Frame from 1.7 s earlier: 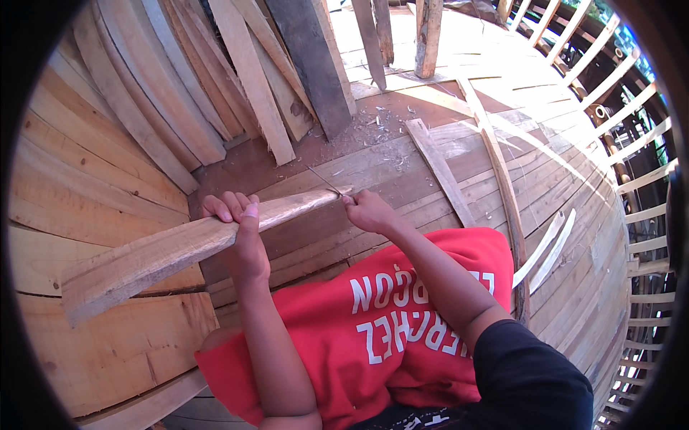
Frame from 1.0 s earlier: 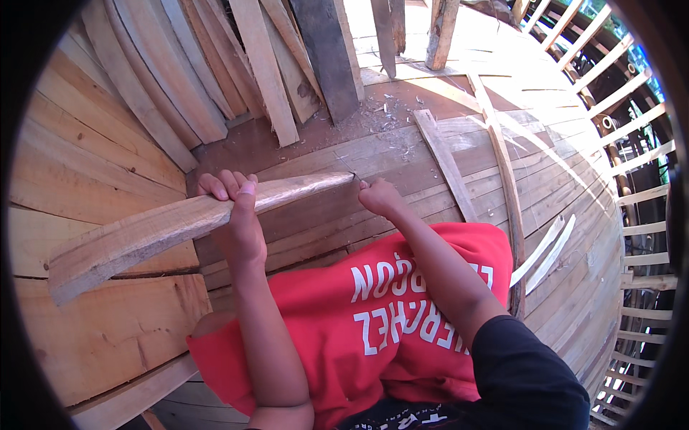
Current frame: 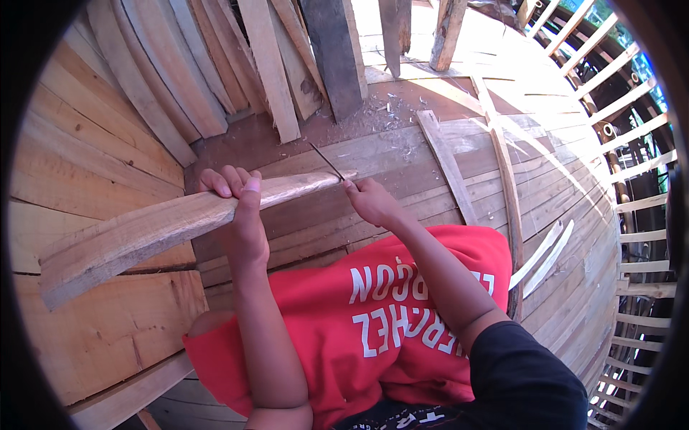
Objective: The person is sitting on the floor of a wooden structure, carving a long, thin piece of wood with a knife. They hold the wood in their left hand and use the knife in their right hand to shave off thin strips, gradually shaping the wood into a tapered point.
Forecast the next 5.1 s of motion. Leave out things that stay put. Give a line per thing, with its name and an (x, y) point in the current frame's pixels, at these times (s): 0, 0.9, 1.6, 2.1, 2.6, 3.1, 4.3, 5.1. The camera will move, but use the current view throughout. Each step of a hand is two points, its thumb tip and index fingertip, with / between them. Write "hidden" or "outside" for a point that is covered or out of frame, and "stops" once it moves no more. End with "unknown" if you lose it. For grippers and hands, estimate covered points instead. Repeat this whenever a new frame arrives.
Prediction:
left hand: (255, 179)/(226, 189) (258, 178)/(228, 188) (244, 176)/(218, 189) (216, 179)/(203, 191) (214, 178)/(203, 192) (222, 177)/(206, 190) stops
right hand: (351, 179)/(362, 197) (356, 178)/(365, 195) (351, 178)/(362, 195) (342, 182)/(354, 196) (336, 177)/(349, 194) (342, 179)/(354, 194) (345, 178)/(355, 193) (353, 180)/(364, 191)

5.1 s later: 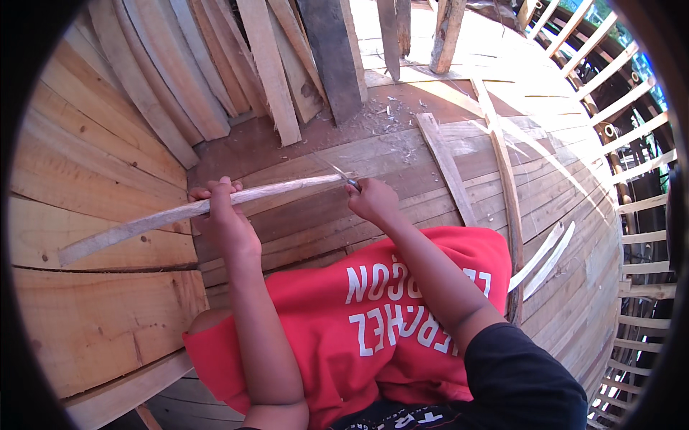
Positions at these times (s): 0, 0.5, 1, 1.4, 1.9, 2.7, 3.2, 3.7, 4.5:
long tapered wooden plank: (200, 207) (199, 212) (207, 208) (204, 214) (198, 212) (206, 204) (199, 211) (197, 181) (198, 226)
thin-bladed knife: (342, 174) (336, 178) (352, 174) (342, 177) (351, 177) (361, 173) (338, 178) (339, 169) (305, 183)
left hand: (224, 180)/(207, 193) (237, 183)/(214, 193) (247, 182)/(222, 190) (250, 182)/(224, 190) (244, 182)/(219, 189) (248, 184)/(222, 191) (222, 180)/(209, 192) (232, 172)/(221, 162) (184, 208)/(195, 201)
right hand: (351, 183)/(362, 194) (353, 176)/(363, 192) (359, 179)/(367, 188) (362, 175)/(367, 189) (364, 176)/(369, 188) (375, 176)/(380, 191) (348, 179)/(357, 198) (342, 173)/(349, 186) (325, 184)/(334, 201)

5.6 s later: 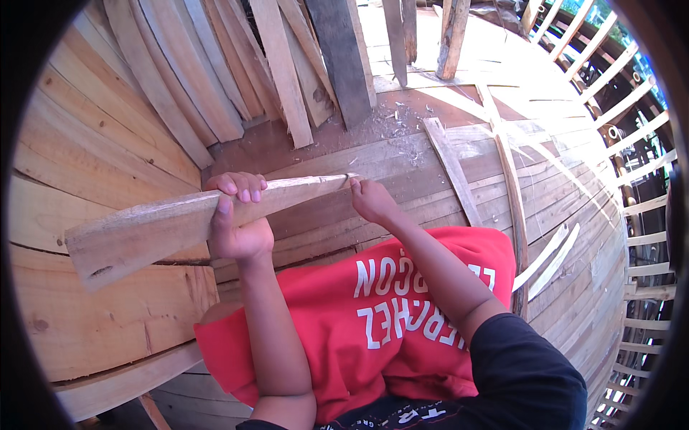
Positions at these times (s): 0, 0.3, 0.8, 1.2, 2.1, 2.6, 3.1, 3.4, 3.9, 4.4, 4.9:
thin-bladed knife: (348, 176) (354, 177) (333, 173) (333, 181) (329, 183) (343, 180) (334, 176) (326, 177) (361, 179) (323, 181) (354, 176)
left hand: (221, 203)/(228, 194) (221, 202)/(226, 193) (224, 210)/(228, 199) (222, 215)/(226, 201) (222, 216)/(227, 203) (223, 212)/(228, 200) (229, 214)/(234, 202) (223, 215)/(227, 202) (219, 205)/(225, 196) (210, 197)/(215, 194) (205, 197)/(211, 192)
right hand: (346, 182)/(354, 197) (355, 182)/(363, 198) (348, 181)/(356, 198) (346, 184)/(356, 202) (346, 185)/(356, 202) (349, 184)/(359, 200) (351, 185)/(362, 201) (345, 186)/(357, 204) (360, 183)/(369, 199) (338, 186)/(346, 200) (349, 187)/(356, 201)

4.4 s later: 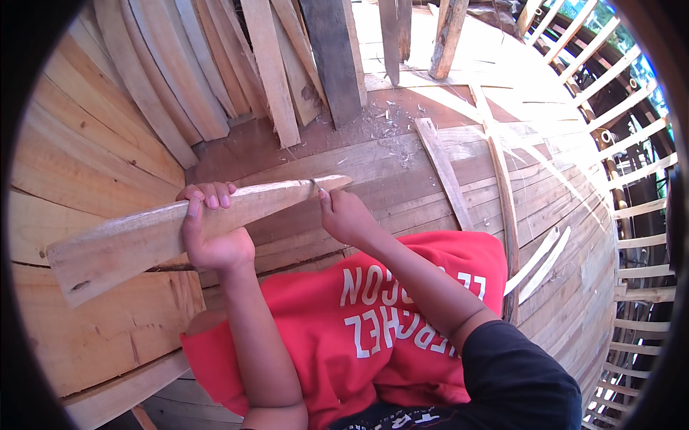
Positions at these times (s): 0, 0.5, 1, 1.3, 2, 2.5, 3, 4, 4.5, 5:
thin-bladed knife: (312, 182) (345, 176) (331, 181) (333, 180) (313, 184) (329, 179) stops

